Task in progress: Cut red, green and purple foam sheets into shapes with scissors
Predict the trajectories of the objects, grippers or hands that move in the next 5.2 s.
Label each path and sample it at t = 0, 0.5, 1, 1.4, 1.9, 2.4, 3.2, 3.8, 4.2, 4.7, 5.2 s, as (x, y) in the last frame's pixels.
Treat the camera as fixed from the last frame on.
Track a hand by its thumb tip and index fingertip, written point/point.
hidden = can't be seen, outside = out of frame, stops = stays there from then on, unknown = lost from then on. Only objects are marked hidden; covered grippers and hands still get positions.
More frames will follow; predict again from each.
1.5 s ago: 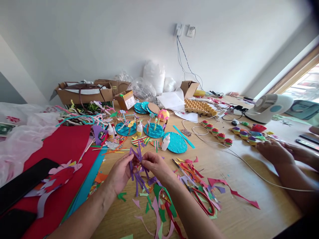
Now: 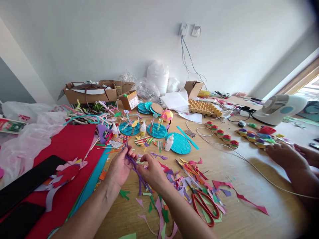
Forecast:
bunch of purple foam strips: (130, 158) (131, 156) (128, 161) (135, 171) (130, 174) (121, 169) (129, 162) (132, 167) (124, 165) (119, 165) (120, 166)
narrow purple foam strip: hidden hidden hidden (150, 165) (150, 165) (150, 165) (136, 163) (134, 162) hidden hidden hidden
left hand: (128, 148)/(131, 147) (133, 149)/(134, 148) (132, 154)/(134, 152) (141, 162)/(143, 163) (134, 159)/(136, 161) (125, 159)/(127, 158) (136, 151)/(138, 153) (131, 150)/(140, 154) (130, 150)/(133, 153) (128, 151)/(129, 155) (127, 151)/(129, 156)
right hand: (137, 167)/(140, 165) (133, 164)/(133, 170) (140, 156)/(139, 151) (138, 142)/(130, 149) (140, 150)/(138, 153) (155, 176)/(156, 180) (137, 166)/(138, 168) (134, 167)/(136, 171) (147, 167)/(144, 169) (153, 162)/(150, 164) (154, 158)/(151, 161)

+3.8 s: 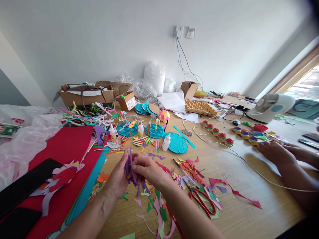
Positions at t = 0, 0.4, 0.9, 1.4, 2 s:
bunch of purple foam strips: (130, 167) (122, 166) (117, 166) (118, 167) (125, 167)
thin purple foam strip: (142, 156) (142, 156) (142, 156) (143, 158) (132, 163)
left hand: (129, 150)/(138, 155) (127, 151)/(131, 153) (125, 152)/(127, 156) (125, 152)/(127, 156) (133, 155)/(134, 158)
right hand: (131, 168)/(134, 171) (145, 167)/(142, 169) (151, 162)/(148, 165) (152, 158)/(149, 161) (132, 168)/(134, 165)

